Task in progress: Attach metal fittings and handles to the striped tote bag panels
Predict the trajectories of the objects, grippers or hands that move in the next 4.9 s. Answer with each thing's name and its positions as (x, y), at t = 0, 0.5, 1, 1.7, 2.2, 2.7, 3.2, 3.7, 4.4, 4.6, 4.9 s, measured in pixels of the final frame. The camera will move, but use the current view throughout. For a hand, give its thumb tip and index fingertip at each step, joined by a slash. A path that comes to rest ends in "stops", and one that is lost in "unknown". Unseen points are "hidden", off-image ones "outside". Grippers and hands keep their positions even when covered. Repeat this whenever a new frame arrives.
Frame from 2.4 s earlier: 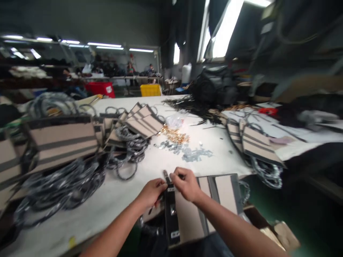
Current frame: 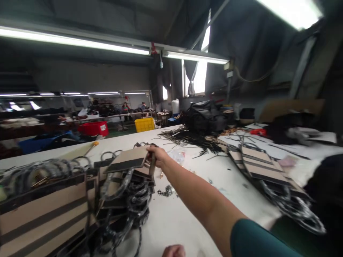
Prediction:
striped tote bag panel with handles: (130, 160) outside outside outside outside outside outside outside outside outside outside
right hand: (148, 147)/(150, 149) outside unknown

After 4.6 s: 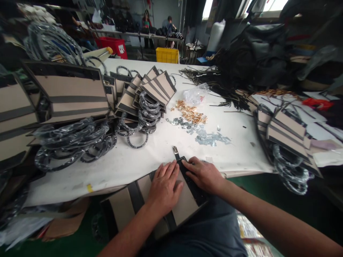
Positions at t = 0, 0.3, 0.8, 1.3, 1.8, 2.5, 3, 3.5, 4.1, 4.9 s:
narrow silver metal plate: hidden hidden (214, 141) (197, 156) (179, 167) (180, 165) (181, 166) (181, 164) (182, 165) (184, 166)
left hand: (181, 183)/(181, 165) (182, 183)/(181, 166) (181, 184)/(180, 166) (182, 184)/(180, 166) (180, 182)/(177, 163) (180, 171)/(182, 166) (180, 169)/(181, 166) (179, 171)/(181, 167) (179, 170)/(182, 166) (185, 177)/(184, 166)
right hand: (189, 172)/(182, 161) (190, 169)/(183, 160) (212, 144)/(213, 141) (198, 154)/(198, 153) (183, 165)/(182, 165) (183, 164)/(183, 164) (189, 166)/(182, 165) (184, 161)/(187, 166) (187, 163)/(186, 167) (194, 183)/(194, 184)

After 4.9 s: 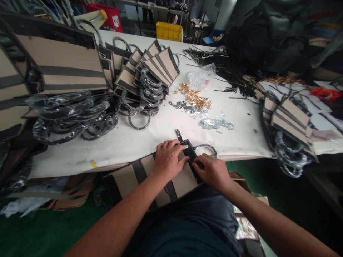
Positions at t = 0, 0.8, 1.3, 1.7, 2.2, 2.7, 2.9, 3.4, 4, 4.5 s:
striped tote bag panel with handles: (155, 178) (152, 177) (152, 170) (152, 168) (154, 181) stops
square silver metal plate: hidden hidden (190, 111) (188, 110) (194, 122) (188, 160) (188, 159) (188, 160) (191, 164) (190, 164)
right hand: (195, 163)/(195, 164) (194, 162)/(194, 164) (190, 112)/(190, 111) (188, 111)/(189, 110) (195, 122)/(195, 122) (194, 162)/(187, 162) (193, 161)/(188, 159) (193, 162)/(188, 161) (191, 160)/(189, 160) (192, 161)/(189, 159)

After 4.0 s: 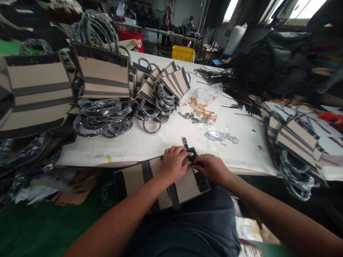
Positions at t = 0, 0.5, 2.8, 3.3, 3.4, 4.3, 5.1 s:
striped tote bag panel with handles: (161, 182) (160, 182) hidden (168, 185) (167, 187) (168, 183) (170, 184)
awl-like hand tool: hidden hidden (192, 140) (198, 140) (198, 139) (209, 140) (202, 139)
right hand: (196, 166)/(194, 166) (196, 167)/(194, 165) (182, 137)/(190, 150) (199, 126)/(201, 140) (196, 126)/(200, 140) (198, 129)/(201, 142) (196, 132)/(199, 143)

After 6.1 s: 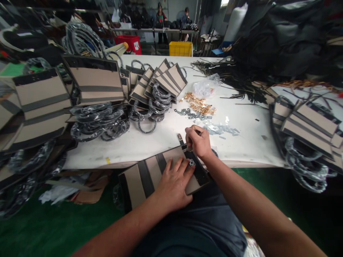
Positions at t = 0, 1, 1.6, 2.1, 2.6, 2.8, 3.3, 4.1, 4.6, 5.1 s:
striped tote bag panel with handles: (162, 180) (160, 181) (156, 182) (157, 182) (159, 181) (159, 180) (159, 180) (202, 226) outside (213, 178)
awl-like hand tool: (195, 136) (196, 151) (176, 172) (190, 155) (199, 154) (195, 154) (205, 209) (289, 223) hidden hidden
narrow silver metal plate: (188, 151) (188, 151) (188, 151) (188, 151) (188, 151) (188, 151) (185, 149) hidden hidden (179, 186)
square silver metal plate: (191, 163) (191, 163) (191, 163) (191, 163) (191, 163) (191, 163) (191, 163) hidden hidden (181, 170)
left hand: (193, 195)/(195, 167) (191, 194)/(195, 168) (192, 189)/(193, 166) (191, 197)/(192, 169) (192, 194)/(193, 168) (192, 193)/(194, 169) (194, 197)/(194, 168) (203, 198)/(208, 201) (215, 255)/outside (180, 173)/(183, 174)
right hand: (187, 129)/(192, 140) (189, 141)/(195, 153) (166, 167)/(174, 177) (191, 141)/(196, 155) (189, 146)/(195, 160) (188, 148)/(195, 161) (205, 175)/(198, 180) (247, 222)/(237, 189) unknown

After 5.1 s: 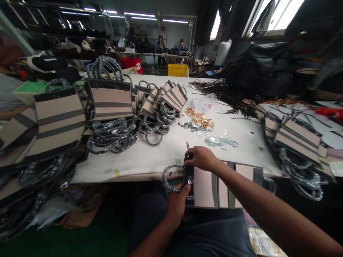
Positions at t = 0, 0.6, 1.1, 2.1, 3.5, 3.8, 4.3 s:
striped tote bag panel with handles: (222, 186) (225, 176) (222, 175) (222, 175) (231, 181) (229, 180) (225, 179)
awl-like hand tool: hidden (203, 160) (187, 164) (195, 161) hidden hidden hidden
narrow silver metal plate: (190, 197) (192, 189) stops
square silver metal plate: (190, 180) (191, 173) stops
left hand: (191, 183)/(193, 184) (192, 175)/(193, 177) (190, 174)/(191, 174) (191, 176)/(193, 179) (191, 170)/(191, 156) (190, 170)/(191, 157) (188, 168)/(189, 156)
right hand: (186, 162)/(186, 156) (207, 145)/(208, 156) (179, 158)/(187, 168) (195, 155)/(201, 169) (197, 162)/(196, 162) stops

